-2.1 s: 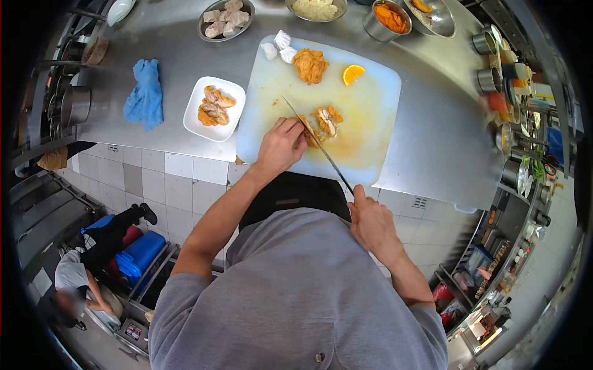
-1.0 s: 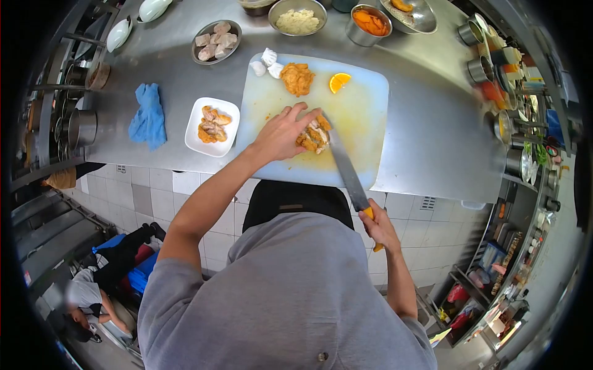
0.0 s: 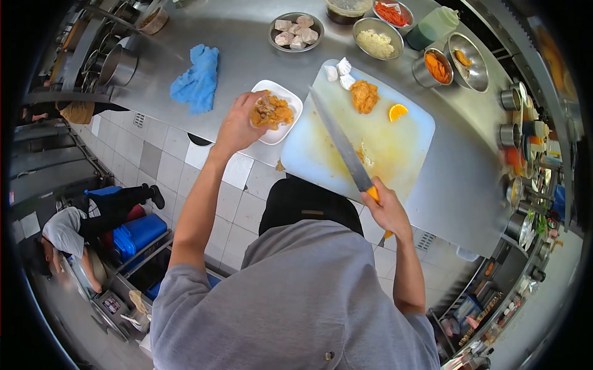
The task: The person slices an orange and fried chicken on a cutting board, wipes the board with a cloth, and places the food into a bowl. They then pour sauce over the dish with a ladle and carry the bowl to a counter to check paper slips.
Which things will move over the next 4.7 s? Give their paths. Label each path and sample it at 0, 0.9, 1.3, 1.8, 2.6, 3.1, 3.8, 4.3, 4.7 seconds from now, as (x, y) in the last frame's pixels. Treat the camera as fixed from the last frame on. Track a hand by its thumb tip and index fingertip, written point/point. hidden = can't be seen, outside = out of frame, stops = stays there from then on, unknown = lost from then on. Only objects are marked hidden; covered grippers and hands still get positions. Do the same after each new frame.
knife with yellow handle: (347, 153) (396, 200) (373, 184) (347, 136) (340, 132) (352, 166) (379, 190) (364, 189) (317, 144)
fried chicken piece: (364, 96) (366, 122) (354, 150) (351, 147) (349, 145) (349, 146) (347, 145) (341, 139) (271, 107)
left hand: (267, 125)/(265, 96) (363, 138)/(372, 107) (350, 161)/(356, 146) (343, 156)/(348, 144) (335, 154)/(337, 145) (335, 153)/(337, 148) (327, 157)/(348, 125) (331, 154)/(355, 131) (270, 126)/(274, 91)
right hand: (364, 194)/(371, 188) (396, 243)/(402, 245) (384, 230)/(390, 226) (363, 183)/(368, 176) (354, 176)/(359, 168) (368, 213)/(374, 205) (379, 227)/(382, 229) (367, 221)/(366, 221) (333, 178)/(335, 174)

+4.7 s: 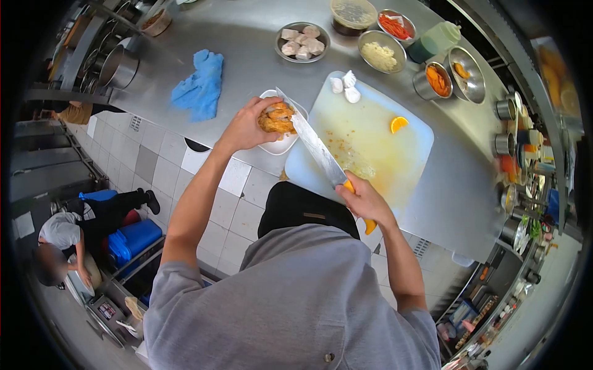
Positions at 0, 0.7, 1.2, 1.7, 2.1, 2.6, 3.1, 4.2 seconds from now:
knife with yellow handle: (323, 155) (337, 148) (325, 146) (314, 149) (375, 171) (434, 217) (452, 264) (472, 291)
blue cloth: (199, 86) (199, 86) (199, 86) (199, 86) (199, 86) (205, 77) (396, 115) (480, 304)
left hand: (278, 137)/(282, 102) (270, 139)/(266, 106) (271, 146)/(262, 108) (274, 120)/(271, 115) (214, 98)/(202, 84) (200, 82)/(198, 72) (373, 116)/(384, 100) (481, 303)/(480, 301)
right hand: (338, 190)/(340, 185) (357, 187)/(364, 182) (346, 186)/(353, 180) (329, 187)/(338, 181) (373, 214)/(378, 217) (424, 238)/(423, 242) (448, 285)/(449, 284) (464, 310)/(469, 311)

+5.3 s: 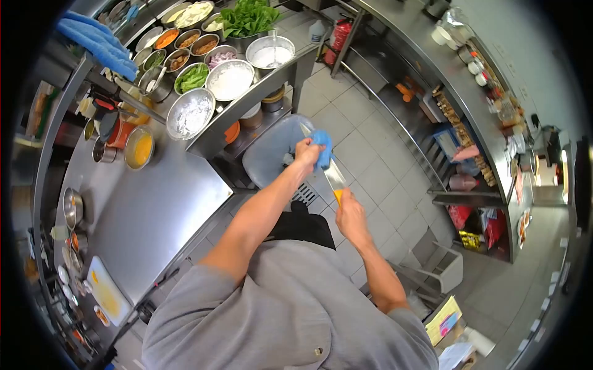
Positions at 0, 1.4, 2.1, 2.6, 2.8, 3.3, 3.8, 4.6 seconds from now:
knife with yellow handle: (334, 176) (178, 200) (130, 217) stops
blue cloth: (321, 149) (173, 302) (102, 276) (107, 325) (85, 307) (112, 337) (117, 339) (102, 311)
left hand: (323, 146)/(321, 142) (178, 290)/(174, 287) (158, 337)/(152, 337) (156, 353)/(154, 353) (156, 354)/(154, 353) (165, 366)/(164, 365) outside outside/(177, 368)
right hand: (341, 209)/(344, 197) (188, 214)/(184, 208) (102, 267)/(103, 258) (117, 317)/(111, 312) (91, 298)/(86, 293) (116, 329)/(114, 324) (119, 331)/(120, 325) (104, 295)/(99, 289)

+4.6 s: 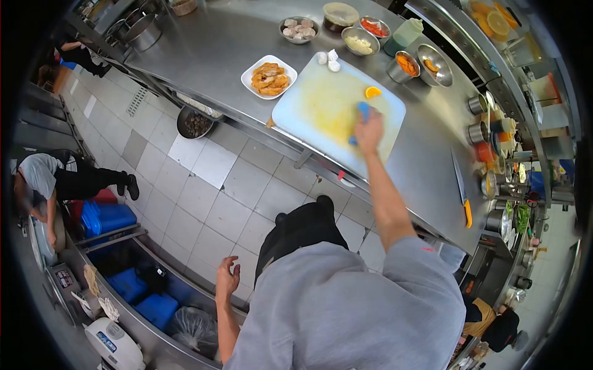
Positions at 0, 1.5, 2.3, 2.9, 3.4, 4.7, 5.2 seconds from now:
blue cloth: (359, 120) (429, 212) (426, 162) stops
white square bowl: (269, 78) (268, 80) (321, 92) (336, 92) stops
fried chicken piece: (270, 79) (270, 79) (319, 95) (336, 91) stops
orange slice: hidden hidden hidden hidden (378, 96) (323, 94) (323, 95)
orange slice: hidden hidden hidden hidden (390, 105) (341, 83) (341, 83)
orange slice: hidden hidden hidden hidden hidden (381, 77) (380, 91)
left hand: (238, 266)/(235, 257) (242, 79)/(238, 77) (296, 86)/(299, 79) (351, 82)/(352, 74) (372, 93)/(370, 90) (322, 91)/(321, 83) (338, 71)/(338, 65)
right hand: (361, 115)/(369, 107) (426, 203)/(431, 203) (386, 98)/(385, 85) (380, 95)/(383, 91) (391, 106)/(394, 106) (346, 84)/(347, 78) (378, 96)/(383, 92)

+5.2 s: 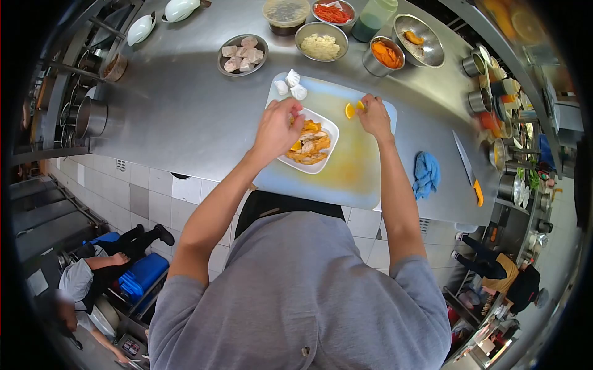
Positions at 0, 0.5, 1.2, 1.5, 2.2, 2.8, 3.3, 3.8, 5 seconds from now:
white square bowl: (309, 142) (309, 142) (309, 142) (309, 142) (303, 142) (302, 141) (306, 140) (341, 143) (464, 167)
fried chicken piece: (309, 143) (309, 143) (309, 143) (309, 143) (309, 143) (309, 143) (306, 141) (343, 145) (466, 168)
orange slice: (296, 146) (296, 146) (296, 146) (296, 146) (296, 146) (296, 146) (294, 145) (323, 147) (451, 172)
orange slice: (313, 126) (313, 126) (313, 126) (313, 126) (313, 126) (313, 126) (314, 127) (344, 131) (467, 157)
orange slice: (360, 105) (371, 133) (324, 142) hidden hidden (315, 142) (320, 141) (346, 144) (459, 165)
orange slice: (349, 111) (334, 125) (307, 151) (309, 151) (310, 155) (310, 155) (311, 155) (343, 159) (462, 178)
left hand: (302, 118)/(299, 110) (351, 112)/(351, 100) (303, 151)/(299, 146) (306, 154)/(301, 153) (277, 153)/(273, 150) (272, 161)/(267, 149) (279, 152)/(280, 140) (303, 156)/(300, 141) (438, 182)/(433, 170)
right hand: (359, 110)/(365, 103) (371, 137)/(374, 133) (330, 142)/(326, 137) (332, 149)/(332, 139) (335, 138)/(329, 131) (329, 149)/(322, 137) (394, 164)/(403, 154) (424, 175)/(427, 169) (499, 115)/(501, 106)

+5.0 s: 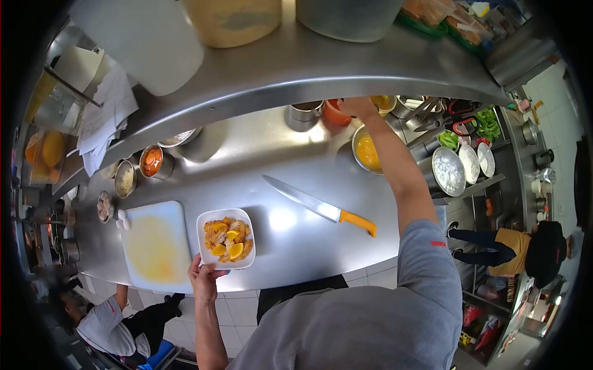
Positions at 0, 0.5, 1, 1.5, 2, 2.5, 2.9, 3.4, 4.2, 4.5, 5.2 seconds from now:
white square bowl: (226, 239) (244, 239) (248, 227) (260, 203) (263, 193) (277, 177) (284, 171) (285, 170) (287, 168) (291, 165) (299, 152)
fried chicken piece: (227, 240) (244, 240) (247, 227) (260, 204) (264, 194) (277, 179) (284, 173) (286, 173) (287, 171) (291, 168) (299, 155)
orange slice: (219, 250) (236, 251) (239, 237) (250, 214) (255, 203) (267, 187) (274, 180) (276, 180) (278, 178) (282, 174) (291, 161)
orange slice: (221, 227) (236, 228) (241, 214) (255, 189) (260, 178) (275, 161) (283, 154) (284, 154) (287, 152) (290, 148) (300, 136)
orange slice: (233, 235) (248, 234) (253, 221) (267, 197) (273, 187) (287, 172) (294, 166) (296, 166) (298, 165) (302, 162) (310, 149)
orange slice: (236, 251) (254, 249) (258, 237) (271, 214) (275, 203) (288, 188) (294, 180) (296, 180) (299, 178) (302, 175) (311, 161)
left hand: (212, 265)/(209, 252) (229, 267)/(225, 255) (231, 254)/(230, 242) (239, 230)/(237, 217) (244, 219)/(242, 207) (255, 204)/(254, 191) (261, 196)/(261, 185) (262, 196)/(262, 184) (264, 193)/(264, 182) (268, 190)/(268, 179) (276, 176)/(276, 167)
right hand: (339, 98)/(336, 83) (350, 95)/(346, 85) (374, 97)/(372, 88) (348, 98)/(349, 98) (353, 97)/(351, 101) (353, 99)/(352, 102) (353, 100)/(353, 99) (347, 103)/(347, 102) (346, 101)/(346, 96) (348, 100)/(349, 95) (351, 102)/(349, 101)

